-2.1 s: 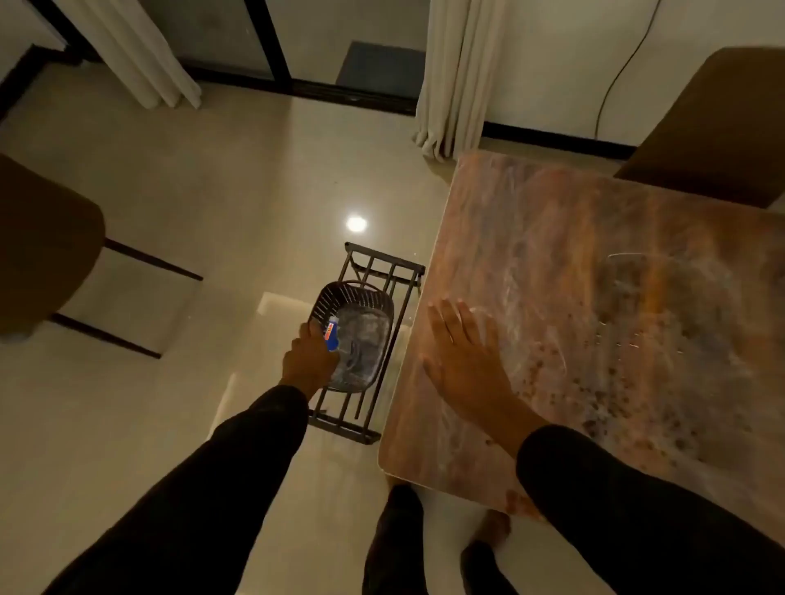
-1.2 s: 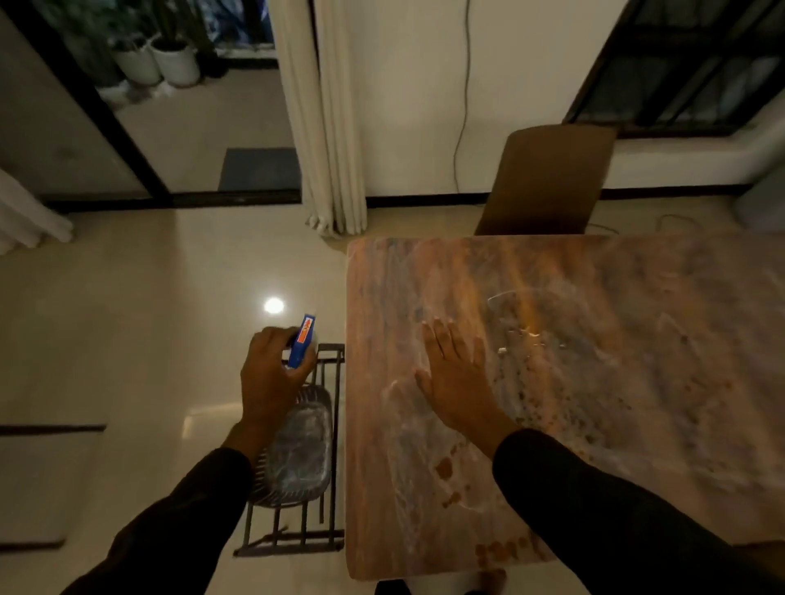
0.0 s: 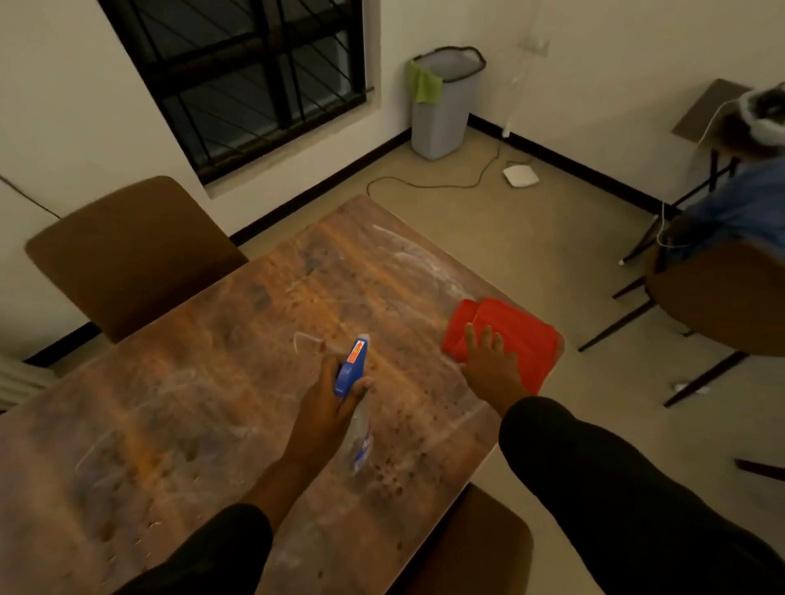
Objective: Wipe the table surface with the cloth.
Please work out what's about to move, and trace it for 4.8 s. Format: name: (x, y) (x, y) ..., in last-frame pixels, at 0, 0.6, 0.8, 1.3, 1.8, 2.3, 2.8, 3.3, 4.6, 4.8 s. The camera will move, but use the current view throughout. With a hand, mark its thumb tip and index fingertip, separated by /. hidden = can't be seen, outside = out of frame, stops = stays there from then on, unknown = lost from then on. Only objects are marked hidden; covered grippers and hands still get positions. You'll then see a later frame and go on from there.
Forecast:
clear spray bottle with blue trigger head: (352, 395) (348, 402) (287, 428) outside outside outside outside outside outside outside
red cloth: (507, 341) (475, 372) (408, 375) outside outside outside outside outside outside outside
left hand: (370, 379)/(358, 368) (370, 388)/(358, 394) (319, 410)/(309, 422) outside outside outside outside outside outside outside
right hand: (461, 360)/(472, 324) (452, 356)/(448, 357) (416, 354)/(402, 363) (144, 471)/(123, 441) outside outside outside outside outside outside

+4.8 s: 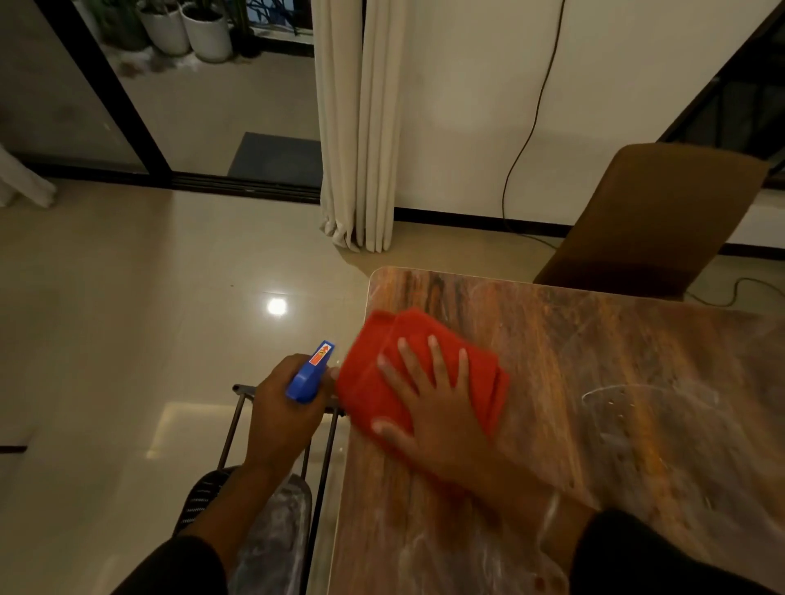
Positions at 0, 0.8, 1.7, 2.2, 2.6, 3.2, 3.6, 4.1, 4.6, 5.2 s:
clear spray bottle with blue trigger head: (302, 390) (303, 384) (371, 350) (468, 325) (546, 338) (583, 341) (629, 328) (657, 342) (644, 340) (711, 358)
red cloth: (422, 386) (418, 409) (510, 315) (547, 444) (580, 377) (610, 331) (657, 458) (667, 401) (678, 360) (754, 488)
left hand: (334, 374)/(328, 376) (336, 371)/(330, 371) (405, 348)/(397, 346) (511, 300)/(499, 297) (589, 315)/(565, 326) (615, 327)/(592, 326) (660, 310)/(655, 327) (718, 314)/(672, 315) (686, 323)/(665, 317) (747, 351)/(715, 338)
right hand: (376, 416)/(387, 355) (372, 437)/(380, 372) (475, 298)/(488, 270) (498, 438)/(510, 387) (535, 371)/(546, 331) (578, 312)/(590, 283) (614, 450)/(619, 402) (621, 398)/(636, 352) (635, 344)/(656, 307) (708, 482)/(702, 431)

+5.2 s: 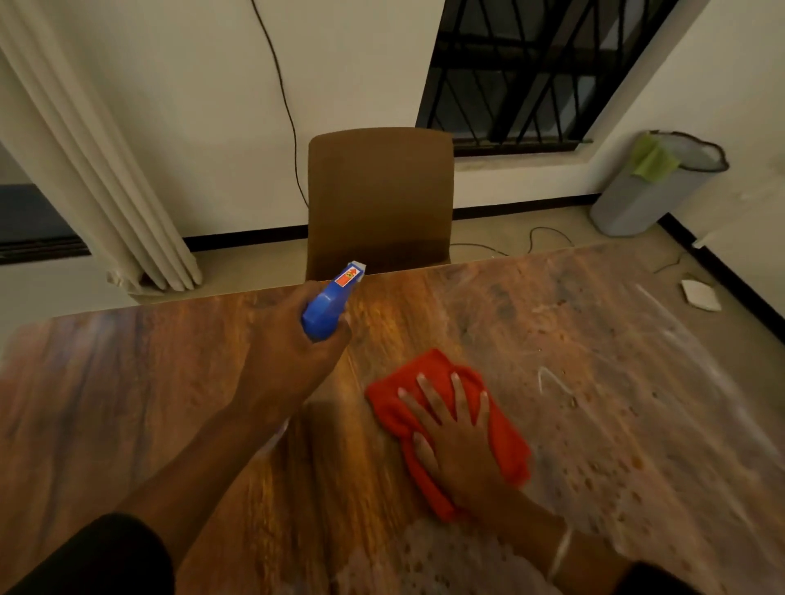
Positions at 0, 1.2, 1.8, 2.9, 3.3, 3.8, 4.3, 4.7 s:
clear spray bottle with blue trigger head: (315, 334) (537, 327) (555, 301) (476, 287) (483, 284) (523, 277) (563, 268) (606, 273)
red cloth: (448, 429) (554, 378) (545, 380) (585, 319) (473, 328) (534, 281) (630, 270) (597, 270)
left hand: (335, 319)/(326, 311) (563, 319)/(567, 318) (585, 284)/(583, 284) (502, 255)/(498, 257) (517, 256)/(500, 252) (550, 250)/(540, 249) (592, 245)/(577, 248) (644, 251)/(620, 252)
right hand: (414, 439)/(405, 392) (524, 371)/(513, 345) (521, 380)/(513, 354) (554, 310)/(559, 285) (438, 331)/(430, 304) (510, 276)/(509, 250) (610, 259)/(613, 242) (577, 265)/(571, 246)

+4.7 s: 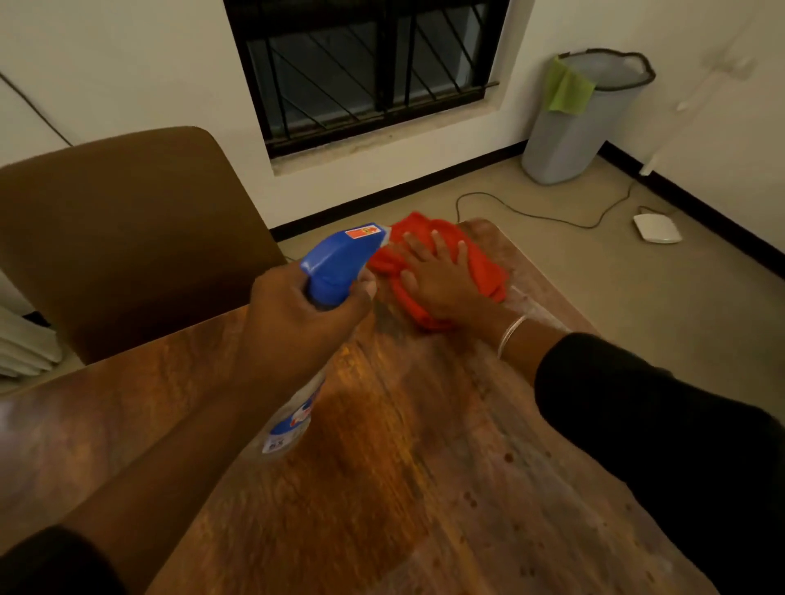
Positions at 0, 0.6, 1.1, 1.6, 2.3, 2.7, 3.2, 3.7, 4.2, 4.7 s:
clear spray bottle with blue trigger head: (314, 329) (319, 327) (344, 345) (353, 380) (120, 491) outside (129, 462) (254, 401) (362, 434) (315, 557)
red cloth: (438, 269) (515, 355) (568, 377) (522, 388) (343, 521) (397, 391) (362, 317) (504, 266) (588, 396) (520, 474)
left hand: (367, 278)/(349, 280) (366, 271)/(351, 278) (400, 299)/(382, 310) (417, 349)/(398, 360) (183, 433)/(149, 455) outside/(4, 465) (186, 395)/(171, 432) (315, 353)/(305, 368) (408, 421)/(376, 440) (379, 491)/(360, 525)
right hand: (407, 269)/(400, 242) (477, 345)/(473, 310) (532, 372)/(527, 334) (472, 390)/(477, 341) (268, 540)/(289, 461) (340, 386)/(357, 339) (316, 320)/(317, 283) (468, 246)/(483, 222) (547, 384)/(547, 342) (478, 469)/(468, 414)

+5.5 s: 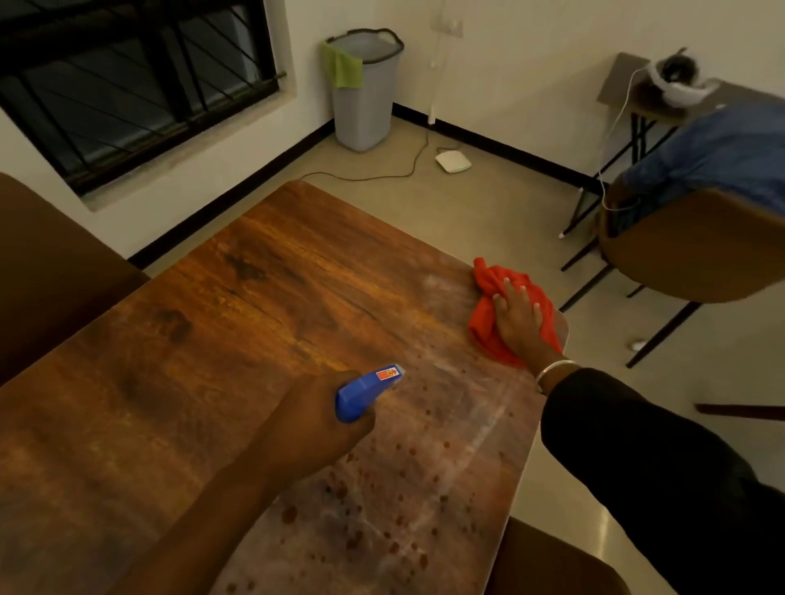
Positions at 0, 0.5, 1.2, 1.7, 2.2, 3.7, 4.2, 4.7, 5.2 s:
clear spray bottle with blue trigger head: (348, 411) (352, 390) (354, 363) (349, 326) (354, 287) (366, 305) (310, 355) (278, 376) (256, 394)
red cloth: (514, 313) (513, 315) (483, 310) (452, 316) (488, 328) (524, 340) (451, 397) (407, 432) (363, 458)
left hand: (370, 408)/(363, 411) (380, 394)/(372, 394) (385, 344)/(369, 352) (383, 296)/(364, 305) (382, 254)/(371, 260) (402, 279)/(382, 287) (341, 321)/(330, 334) (316, 341)/(302, 355) (295, 358)/(273, 370)
right hand: (501, 295)/(504, 279) (490, 305)/(488, 283) (447, 305)/(454, 278) (409, 321)/(413, 287) (449, 334)/(451, 299) (485, 338)/(493, 304) (409, 426)/(395, 372) (370, 471)/(350, 417) (328, 495)/(303, 452)

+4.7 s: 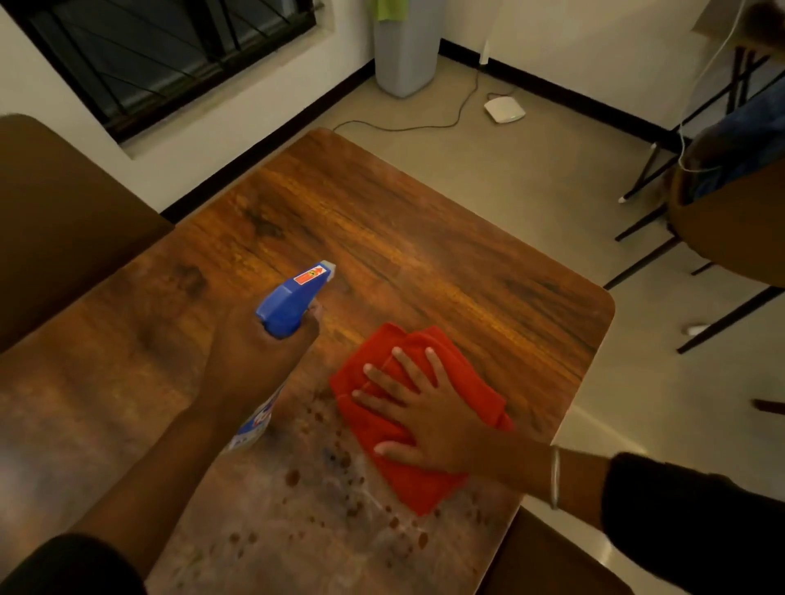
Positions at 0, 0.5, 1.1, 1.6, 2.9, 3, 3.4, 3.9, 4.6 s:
clear spray bottle with blue trigger head: (272, 350) (248, 367) (244, 392) (360, 419) (290, 405) (239, 441) outside outside outside
red cloth: (417, 411) (370, 432) (426, 465) (468, 467) (444, 450) (436, 445) (330, 449) (333, 443) (323, 507)
left hand: (317, 314)/(299, 329) (291, 332)/(269, 342) (300, 362)/(290, 366) (397, 411)/(398, 384) (322, 349)/(318, 361) (268, 379)/(263, 395) (142, 505)/(136, 521) outside outside
right hand: (376, 446)/(359, 390) (331, 465)/(309, 420) (401, 511)/(366, 465) (450, 520)/(415, 464) (399, 500)/(379, 437) (388, 493)/(363, 434) (290, 508)/(265, 454) (286, 487)/(278, 426) (301, 552)/(260, 502)

